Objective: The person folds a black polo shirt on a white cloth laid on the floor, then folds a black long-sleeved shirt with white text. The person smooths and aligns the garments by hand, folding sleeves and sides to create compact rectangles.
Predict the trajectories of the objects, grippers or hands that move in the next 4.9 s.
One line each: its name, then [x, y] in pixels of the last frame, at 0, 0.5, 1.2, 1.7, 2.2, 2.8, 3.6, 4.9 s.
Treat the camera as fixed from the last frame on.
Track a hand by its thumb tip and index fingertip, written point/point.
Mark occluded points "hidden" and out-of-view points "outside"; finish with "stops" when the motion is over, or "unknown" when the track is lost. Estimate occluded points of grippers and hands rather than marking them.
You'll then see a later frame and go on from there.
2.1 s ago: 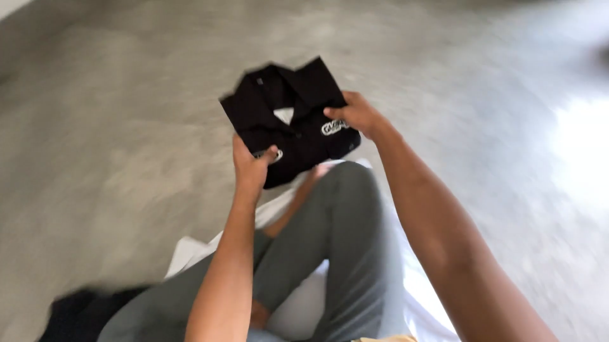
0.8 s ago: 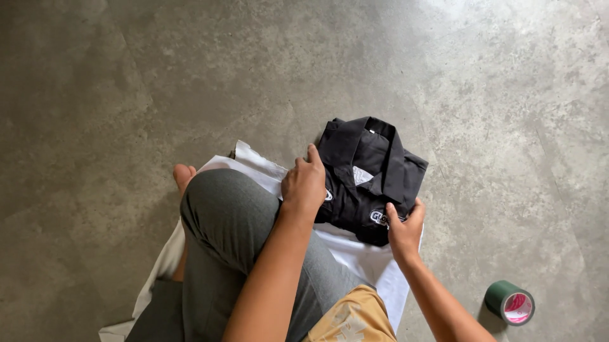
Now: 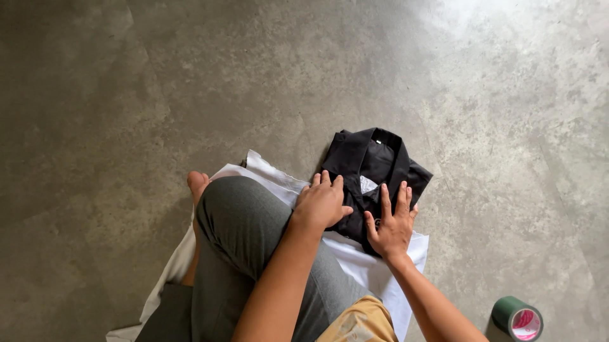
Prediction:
folded black polo shirt: [372, 185] [414, 209] hidden hidden hidden hidden hidden hidden
black long-sleeved shirt with white text: [201, 180] [201, 180] [201, 180] [201, 180] [203, 193] [189, 202] [192, 210] [198, 213]
left hand: [351, 209]/[337, 177] [420, 223]/[419, 187] [251, 161]/[255, 155] [232, 213]/[206, 198] [191, 177]/[166, 167] [246, 229]/[234, 217] [248, 242]/[235, 230] [188, 287]/[193, 262]
right hand: [365, 212]/[384, 185] [412, 235]/[423, 217] [462, 179]/[468, 161] [233, 209]/[224, 191] [236, 214]/[229, 198] [223, 223]/[212, 195] [232, 253]/[216, 194] [300, 182]/[270, 165]

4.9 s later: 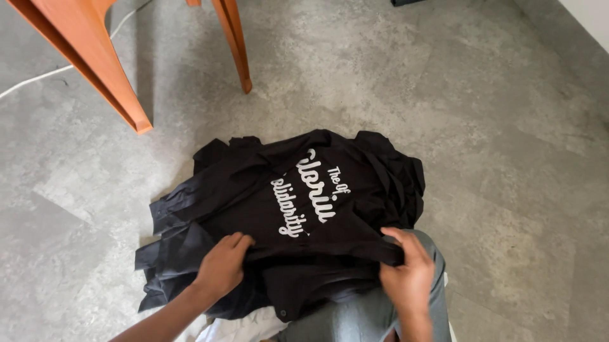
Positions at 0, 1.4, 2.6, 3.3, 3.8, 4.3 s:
black long-sleeved shirt with white text: [290, 217] [304, 221] [559, 295] outside outside outside
left hand: [233, 262]/[251, 246] [248, 284]/[245, 274] [512, 228]/[521, 228] [456, 254]/[453, 262] [442, 272]/[441, 271] [465, 288]/[473, 288]
right hand: [392, 260]/[383, 231] [453, 253]/[428, 219] outside outside outside outside

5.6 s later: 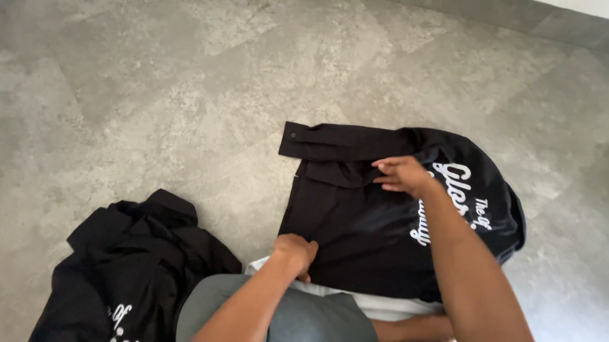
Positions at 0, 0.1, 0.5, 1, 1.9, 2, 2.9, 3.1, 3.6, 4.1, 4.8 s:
black long-sleeved shirt with white text: [395, 211] [394, 211] [397, 204] [387, 208] [394, 200] [396, 204] [413, 196] [414, 197] [417, 199] [422, 208] [396, 199]
left hand: [307, 283]/[310, 246] [308, 283]/[311, 251] [310, 283]/[310, 253] [304, 284]/[308, 254] [310, 276]/[306, 255] [313, 268]/[308, 251] [299, 244]/[307, 232] [292, 239]/[300, 235] [285, 246]/[289, 238] [298, 249]/[300, 239] [269, 225]/[264, 218]
right hand: [379, 167]/[374, 162] [386, 148]/[382, 139] [380, 176]/[366, 170] [343, 132]/[352, 139] [401, 273]/[419, 226] [402, 275]/[420, 228] [475, 307]/[505, 264] [488, 306]/[492, 291] [525, 294]/[531, 283] [590, 321]/outside [517, 234]/[587, 213]

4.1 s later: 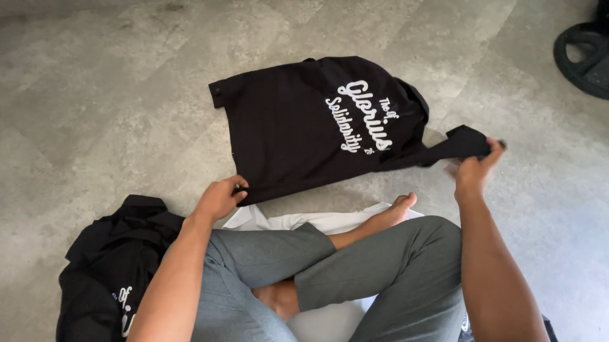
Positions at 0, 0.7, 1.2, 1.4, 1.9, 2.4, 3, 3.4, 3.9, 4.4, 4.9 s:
black long-sleeved shirt with white text: [324, 125] [307, 128] [306, 131] [307, 131] [306, 132] [306, 131] [307, 131] [313, 134] [309, 134] [307, 133] [305, 129]
left hand: [244, 193]/[246, 187] [223, 189]/[220, 187] [222, 185]/[218, 178] [222, 190]/[222, 184] [212, 185]/[213, 179] [213, 184]/[211, 181] [221, 182]/[218, 178] [216, 182]/[217, 179] [231, 182]/[229, 178] [227, 177]/[227, 176] [223, 167]/[222, 167]
right hand: [473, 163]/[484, 140] [401, 119]/[433, 81] [395, 156]/[404, 132] [398, 164]/[400, 153] [392, 159]/[394, 144] [396, 154]/[420, 124] [388, 156]/[394, 143] [395, 160]/[405, 157] [374, 155]/[373, 139] [384, 145]/[386, 142] [383, 131]/[387, 132]

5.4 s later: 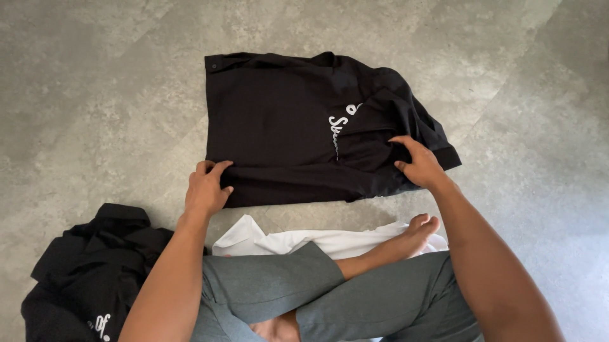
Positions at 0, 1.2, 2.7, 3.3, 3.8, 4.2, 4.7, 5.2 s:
black long-sleeved shirt with white text: [320, 133] [321, 148] [318, 146] [316, 143] [316, 144] [316, 143] [318, 141] [320, 146]
left hand: [230, 189]/[228, 166] [218, 188]/[214, 182] [215, 185]/[209, 181] [218, 186]/[211, 177] [227, 183]/[217, 166] [233, 199]/[225, 166] [239, 204]/[231, 164] [303, 242]/[320, 211]
right hand: [395, 162]/[390, 140] [389, 150]/[378, 151] [375, 170]/[373, 129] [372, 168]/[375, 133] [377, 169]/[371, 167] [351, 204]/[361, 193] [345, 200]/[353, 184] [340, 205]/[352, 187]

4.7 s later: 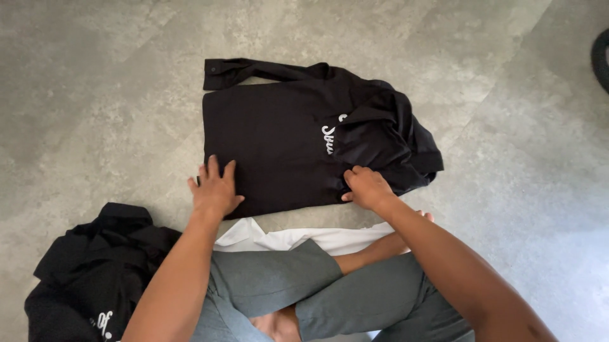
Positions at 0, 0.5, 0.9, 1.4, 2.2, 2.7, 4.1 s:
black long-sleeved shirt with white text: [316, 141] [318, 145] [318, 147] [314, 149] [321, 145] [327, 156] [327, 145]
left hand: [240, 201]/[232, 163] [303, 238]/[319, 207] [302, 250]/[316, 207] [247, 239]/[244, 212] [216, 232]/[199, 193] [235, 206]/[203, 181] [212, 161]/[206, 164]
right hand: [342, 197]/[350, 182] [338, 201]/[349, 183] [332, 203]/[347, 180] [376, 177]/[378, 169] [402, 183]/[415, 160] [421, 201]/[431, 204] [412, 165]/[422, 169]

